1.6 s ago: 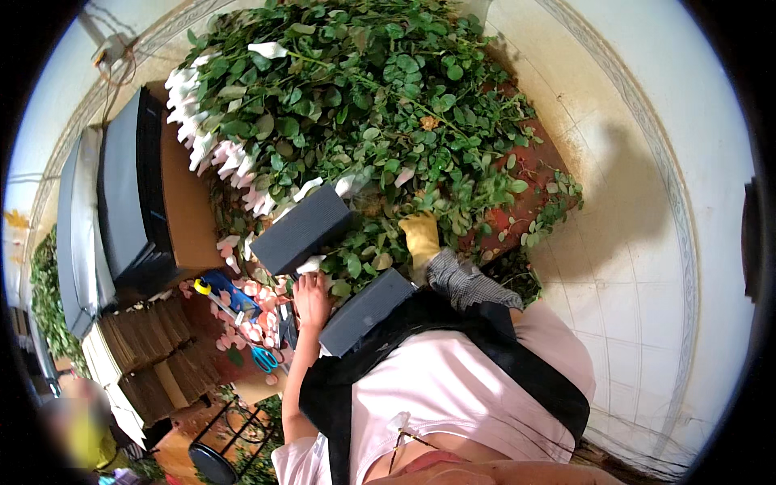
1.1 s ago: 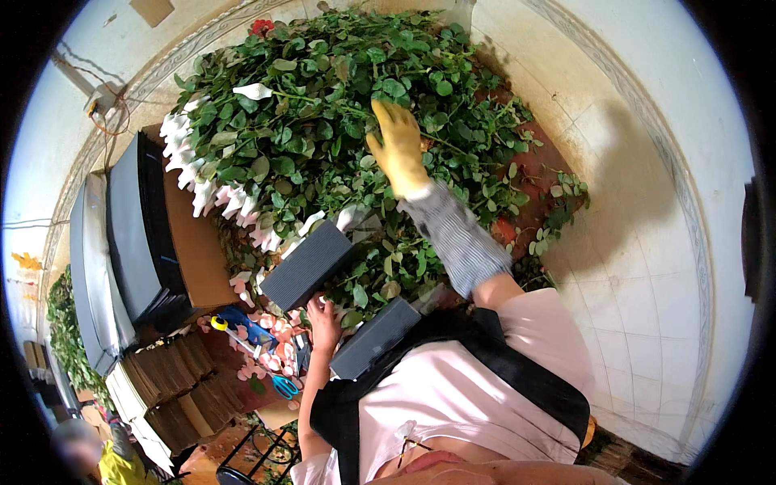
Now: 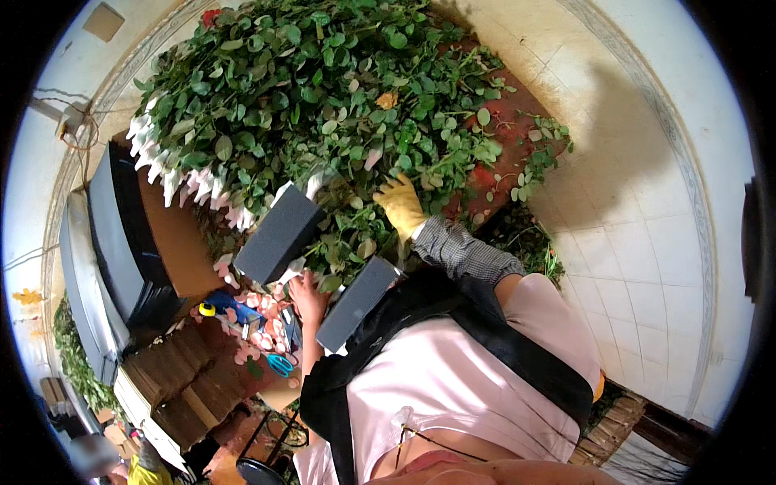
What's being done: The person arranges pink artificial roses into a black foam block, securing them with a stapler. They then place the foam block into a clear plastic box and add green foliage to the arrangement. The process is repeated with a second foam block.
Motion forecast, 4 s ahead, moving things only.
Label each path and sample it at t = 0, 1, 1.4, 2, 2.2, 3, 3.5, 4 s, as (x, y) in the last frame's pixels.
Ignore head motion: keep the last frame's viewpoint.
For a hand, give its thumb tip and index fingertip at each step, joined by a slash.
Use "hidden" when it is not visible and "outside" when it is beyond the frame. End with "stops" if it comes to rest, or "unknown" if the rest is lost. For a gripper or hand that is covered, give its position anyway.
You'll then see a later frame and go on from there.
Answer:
leafy rose with white bud sleeve: (361, 230) (318, 247) (318, 247) hidden hidden hidden hidden hidden
white mesh bud sleeves: hidden (317, 299) (321, 299) (305, 292) (288, 313) (293, 300) (271, 310) (278, 320)
left hand: (327, 291)/(308, 270) (307, 304)/(304, 300) (329, 297)/(331, 301) (319, 284)/(320, 289) (296, 312)/(302, 314) (307, 287)/(303, 291) (280, 313)/(283, 315) (292, 322)/(297, 323)
right hand: (375, 200)/(367, 197) (322, 282)/(308, 283) (358, 275)/(359, 273) (348, 266)/(347, 257) (343, 272)/(346, 263) (335, 248)/(338, 239) (330, 241)/(315, 235) (327, 240)/(328, 234)

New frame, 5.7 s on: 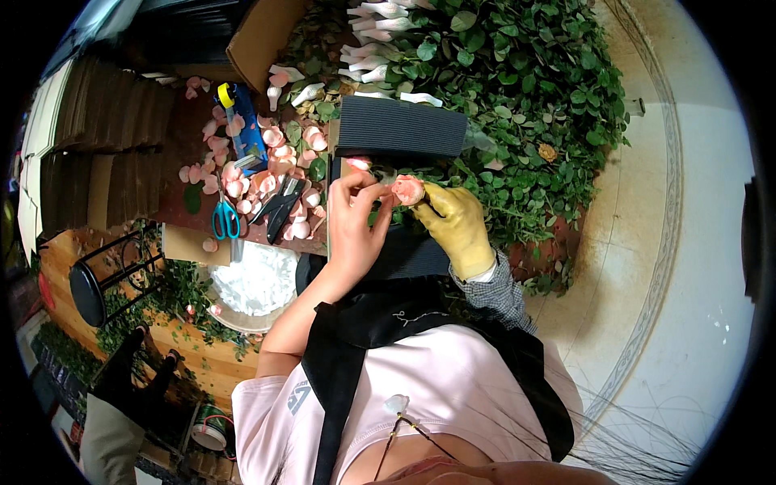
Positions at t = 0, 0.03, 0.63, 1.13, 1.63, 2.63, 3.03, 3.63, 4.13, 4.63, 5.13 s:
pink rose: (407, 190) (407, 190) (403, 190) (362, 179) (357, 182) stops
left hand: (388, 198)/(384, 186) (389, 201)/(384, 188) (390, 205)/(381, 197) (296, 190)/(293, 203) (342, 211)/(339, 209) (357, 202)/(352, 199) (336, 196)/(331, 193) (350, 208)/(348, 199) (357, 181)/(338, 165) (351, 186)/(338, 172) (333, 187)/(323, 172)
right hand: (414, 204)/(418, 186) (415, 203)/(418, 185) (409, 202)/(412, 185) (382, 178)/(389, 171) (368, 195)/(378, 188) (372, 207)/(369, 186) (367, 202)/(371, 186) (372, 185)/(377, 179) (370, 186)/(375, 177) (365, 179)/(366, 172) (369, 183)/(370, 176)

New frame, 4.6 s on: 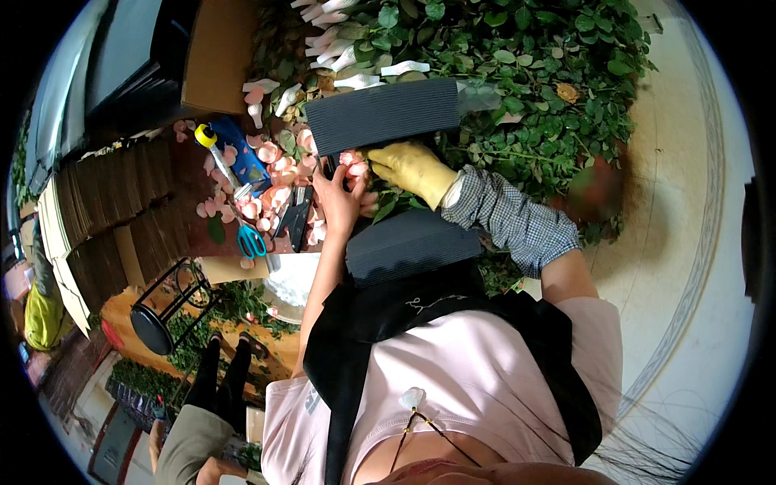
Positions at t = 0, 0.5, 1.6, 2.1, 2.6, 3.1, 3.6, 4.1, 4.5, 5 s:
black corrugated sheet: hidden hidden hidden hidden hidden (79, 67) (79, 67) (151, 17) (391, 60) (377, 83)
left hand: (362, 175)/(345, 164) (344, 181)/(331, 168) (347, 203)/(344, 202) (356, 181)/(341, 178) (300, 188)/(307, 193) (377, 181)/(377, 182) (387, 179)/(381, 177) (386, 181)/(380, 182) (359, 193)/(366, 190) (355, 202)/(346, 214)
right hand: (371, 167)/(372, 158) (376, 171)/(377, 163) (384, 192)/(385, 177) (375, 194)/(381, 179) (385, 191)/(385, 177) (380, 166)/(376, 151) (187, 92)/(166, 36) (250, 7)/outside (445, 157)/(451, 154) (418, 185)/(413, 162)

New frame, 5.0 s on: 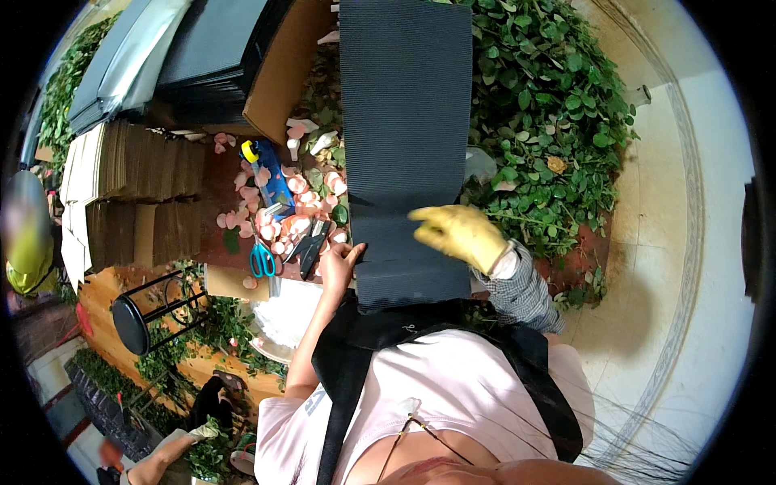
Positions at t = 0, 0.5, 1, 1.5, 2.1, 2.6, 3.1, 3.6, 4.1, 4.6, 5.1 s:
black corrugated sheet: (404, 143) (398, 138) (391, 159) (398, 156) stops
small brown cardboard piece: hidden hidden hidden hidden (142, 226) (368, 240) (386, 232) stops
left hand: (364, 245)/(353, 255) (370, 242)/(358, 234) (406, 189)/(390, 178) (164, 222)/(142, 222) (147, 240)/(141, 233) (345, 232)/(347, 235) (368, 222)/(353, 224) (381, 234)/(375, 227) stops
right hand: (425, 233)/(423, 213) (390, 240)/(372, 209) (393, 227)/(371, 201) (399, 237)/(380, 202) (394, 238)/(374, 205) (396, 233)/(378, 210) (393, 234)/(380, 207) (399, 246)/(388, 221) (413, 280)/(394, 253) (498, 12)/(501, 3) (489, 19)/(494, 4)

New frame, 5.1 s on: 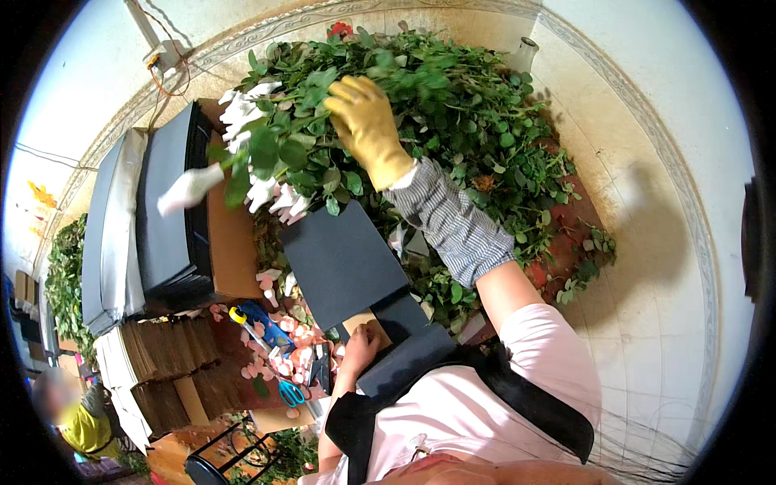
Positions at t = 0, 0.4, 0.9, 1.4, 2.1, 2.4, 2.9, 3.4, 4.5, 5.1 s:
leafy rose with white bud sleeve: (333, 109) (410, 290) (443, 313) (443, 313) (443, 313) hidden hidden hidden hidden hidden
leafy rose with white bud sleeve: hidden hidden hidden (358, 103) (398, 275) (441, 300) (434, 308) (434, 308) hidden hidden
leafy rose with white bud sleeve: hidden hidden hidden hidden hidden hidden hidden (374, 73) (441, 298) (434, 303)
left hand: (378, 334)/(369, 328) (363, 327)/(370, 332) (386, 349)/(381, 331) (386, 347)/(382, 337) (383, 343)/(378, 337) (379, 345)/(374, 336) stops
right hand: (338, 117)/(330, 104) (419, 276)/(400, 274) (437, 258)/(423, 242) (356, 114)/(352, 100) (409, 258)/(408, 258) (456, 294)/(456, 295) (391, 140)/(379, 116) (387, 75)/(383, 67) (475, 289)/(465, 283) (393, 97)/(392, 83)

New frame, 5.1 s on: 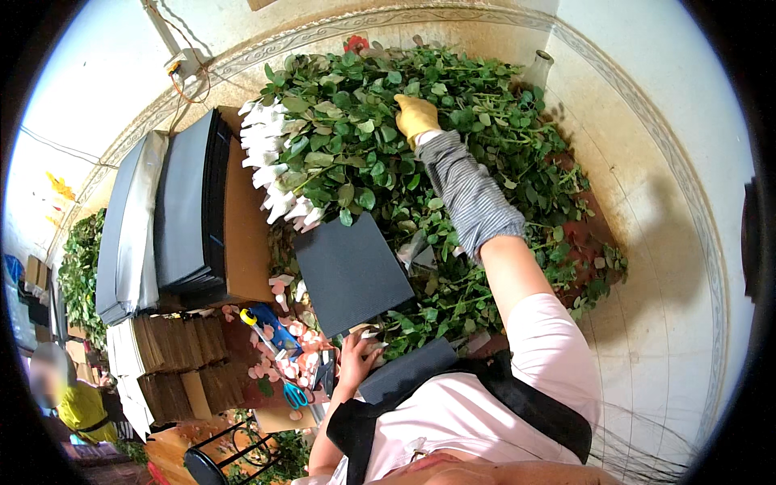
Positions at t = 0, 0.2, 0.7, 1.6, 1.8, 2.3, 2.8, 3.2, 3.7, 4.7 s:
leafy rose with white bud sleeve: (394, 99) (386, 99) (348, 78) (355, 325) (398, 321) (415, 319) stops
leafy rose with white bud sleeve: hidden hidden hidden hidden hidden hidden hidden hidden (387, 123) (390, 144)
right hand: (401, 113)/(400, 99) (402, 120)/(398, 112) (392, 93)/(389, 77) (468, 248)/(452, 244) (470, 282)/(461, 276) (465, 294)/(458, 281) (371, 305)/(361, 291) (322, 207)/(308, 187) (380, 129)/(377, 120) (440, 138)/(415, 120)

